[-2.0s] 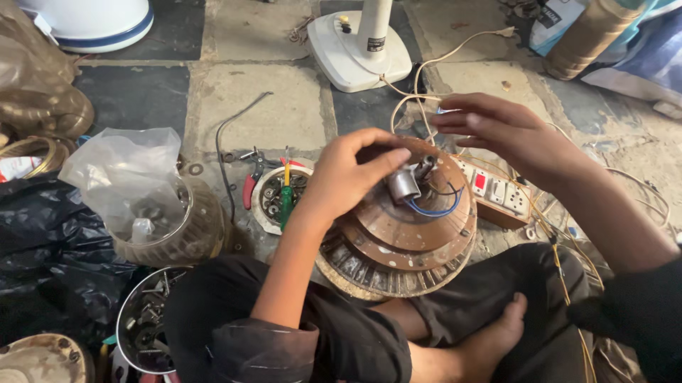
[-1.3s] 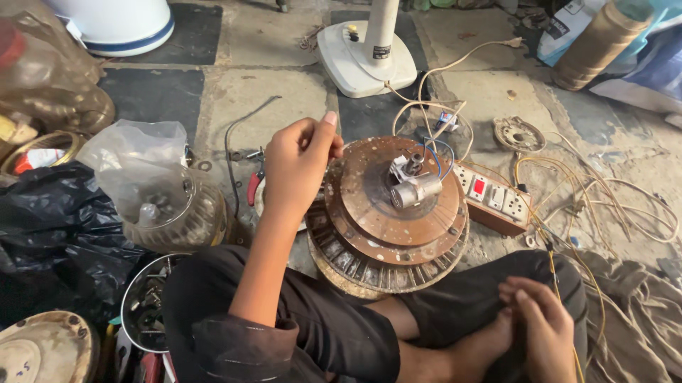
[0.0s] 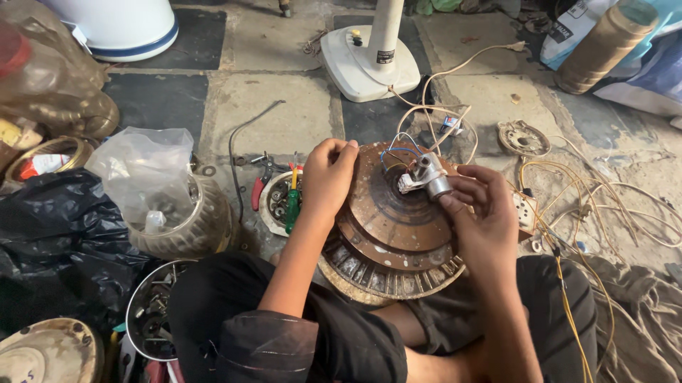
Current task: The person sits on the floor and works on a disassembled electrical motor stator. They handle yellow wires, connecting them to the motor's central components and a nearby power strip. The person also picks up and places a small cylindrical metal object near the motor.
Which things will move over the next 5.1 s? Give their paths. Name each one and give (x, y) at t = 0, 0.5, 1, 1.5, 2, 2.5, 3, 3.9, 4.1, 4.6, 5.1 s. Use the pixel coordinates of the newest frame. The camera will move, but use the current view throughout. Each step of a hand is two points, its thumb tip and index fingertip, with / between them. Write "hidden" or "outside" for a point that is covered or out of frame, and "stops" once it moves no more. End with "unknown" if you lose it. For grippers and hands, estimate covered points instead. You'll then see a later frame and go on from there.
brown ceiling fan motor with capacitor: (400, 207) (407, 204) (399, 225) (402, 225) (401, 225) (402, 211) (402, 211) (402, 211) (402, 215) stops
dark metal pipe: hidden hidden hidden outside (480, 366) (365, 95) (469, 62) (578, 268) (598, 304) (554, 338) (535, 339)
left hand: (355, 144)/(351, 158) (354, 143)/(350, 155) (387, 160)/(393, 155) (367, 171)/(366, 181) (361, 159)/(367, 180) (247, 122)/(274, 131) (329, 148)/(335, 169) (448, 234)/(432, 257) (461, 162)/(458, 144) (450, 198)/(453, 189) (430, 131)/(416, 159)
right hand: (445, 201)/(463, 172) (446, 170)/(447, 157) (477, 176)/(478, 188) outside outside/(507, 333) (353, 96)/outside (451, 120)/(469, 38) (611, 280)/(591, 225) (605, 293)/(578, 237) (569, 340)/(549, 292) (548, 336)/(531, 295)

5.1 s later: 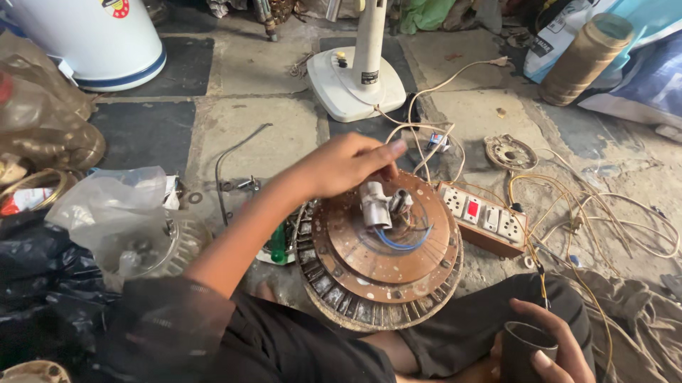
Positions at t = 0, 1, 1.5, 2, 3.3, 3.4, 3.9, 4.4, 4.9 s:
dark metal pipe: (527, 355) (514, 365) (490, 303) (443, 99) (474, 250) (472, 242) (565, 278) (556, 306) (400, 265)
left hand: (399, 149)/(391, 176) (316, 157)/(337, 167) (323, 113)/(349, 133) (376, 187)/(374, 181) (318, 129)/(345, 149) stops
right hand: (540, 352)/(522, 308) (521, 361)/(508, 314) (513, 305)/(519, 247) (483, 55)/(481, 33) (434, 186)/(424, 208) (434, 178)/(426, 199) (558, 195)/(537, 218) (550, 218)/(528, 238) (464, 208)/(408, 224)

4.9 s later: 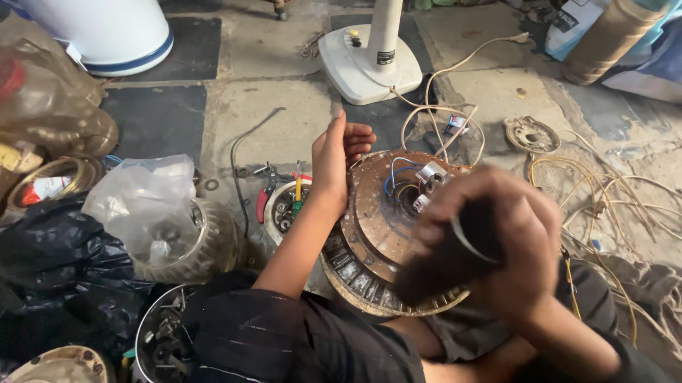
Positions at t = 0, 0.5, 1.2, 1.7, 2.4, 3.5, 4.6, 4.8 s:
dark metal pipe: (448, 261) (379, 102) (504, 215) (595, 152) (644, 200) (513, 248) (598, 242) (600, 277)
left hand: (339, 112)/(365, 132) (312, 114)/(340, 125) (330, 111)/(354, 128) (326, 110)/(351, 126) (327, 112)/(353, 130) (326, 84)/(367, 139) (387, 112)/(428, 155) (414, 110)/(452, 164)
right hand: (529, 201)/(451, 216) (387, 4)/(358, 73) (465, 159)/(460, 180) (538, 100)/(529, 108) (589, 120)/(571, 121) (515, 226)/(522, 225) (658, 235)/(656, 235) outside/(676, 262)

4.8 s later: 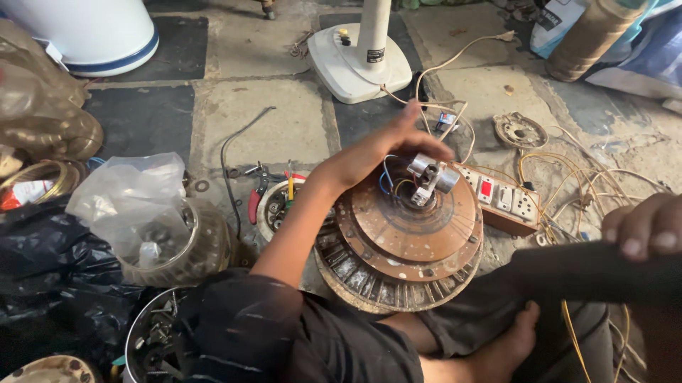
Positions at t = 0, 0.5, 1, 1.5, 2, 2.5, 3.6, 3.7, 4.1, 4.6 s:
dark metal pipe: (591, 272) (602, 284) (616, 289) (541, 242) (443, 173) (378, 122) (493, 207) (490, 197) (523, 237) (512, 233)
left hand: (413, 105)/(448, 161) (415, 96)/(430, 164) (329, 70)/(374, 123) (341, 85)/(377, 125) (351, 90)/(368, 115) (268, 76)/(294, 87) (325, 79)/(359, 112) (324, 80)/(356, 114) (310, 80)/(348, 110) (318, 82)/(350, 114)
right hand: outside/(664, 257) outside outside (562, 211)/(575, 206) (530, 120)/(520, 95) (353, 51)/(352, 49) (446, 205)/(475, 190) (443, 188)/(474, 179) (488, 174)/(512, 175) (501, 193)/(514, 193)

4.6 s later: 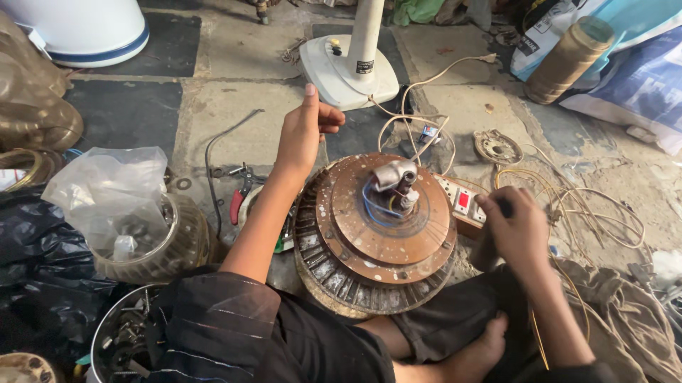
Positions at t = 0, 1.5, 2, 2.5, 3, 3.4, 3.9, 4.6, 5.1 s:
dark metal pipe: (490, 239) (488, 258) stops
yellow test wires with black plug: (537, 335) (596, 308) outside (440, 298) (364, 333) outside outside (253, 278) (317, 249)
left hand: (308, 89)/(339, 121) (293, 91)/(319, 114) (590, 305)/(582, 282) (403, 162)/(412, 169) (309, 220)/(327, 226) (333, 306)/(354, 306) (440, 379)/(433, 346) (220, 192)/(231, 191) (161, 221)/(177, 218)
right hand: (480, 200)/(492, 201) (542, 240)/(536, 245) (603, 361)/(583, 357) (501, 341)/(477, 327) (508, 296)/(485, 280) (468, 345)/(446, 323) (470, 361)/(459, 346) (543, 194)/(541, 200) (536, 194)/(535, 187)

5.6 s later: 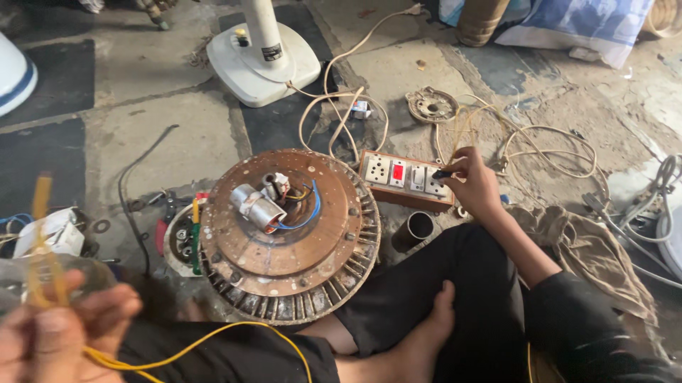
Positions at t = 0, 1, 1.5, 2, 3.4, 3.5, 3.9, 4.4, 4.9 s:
brown ceiling fan motor with capacitor: (286, 229) (286, 229) (272, 224) (275, 226) (271, 234) stops
yellow test wires with black plug: (101, 356) (245, 373) outside outside (196, 361) (207, 356) (264, 340) outside outside
left hand: (63, 306)/(75, 289) outside outside outside (193, 376)/(197, 367) (213, 368)/(211, 363) (265, 365)/(262, 361) (193, 329)/(198, 333) (202, 284)/(200, 296)
right hand: (446, 181)/(461, 154) (380, 265)/(374, 248) (259, 286)/(252, 249) (240, 303)/(229, 279) (310, 202)/(318, 193) (302, 288)/(299, 273) (296, 337)/(278, 319) (343, 273)/(332, 270) (314, 256)/(315, 259)

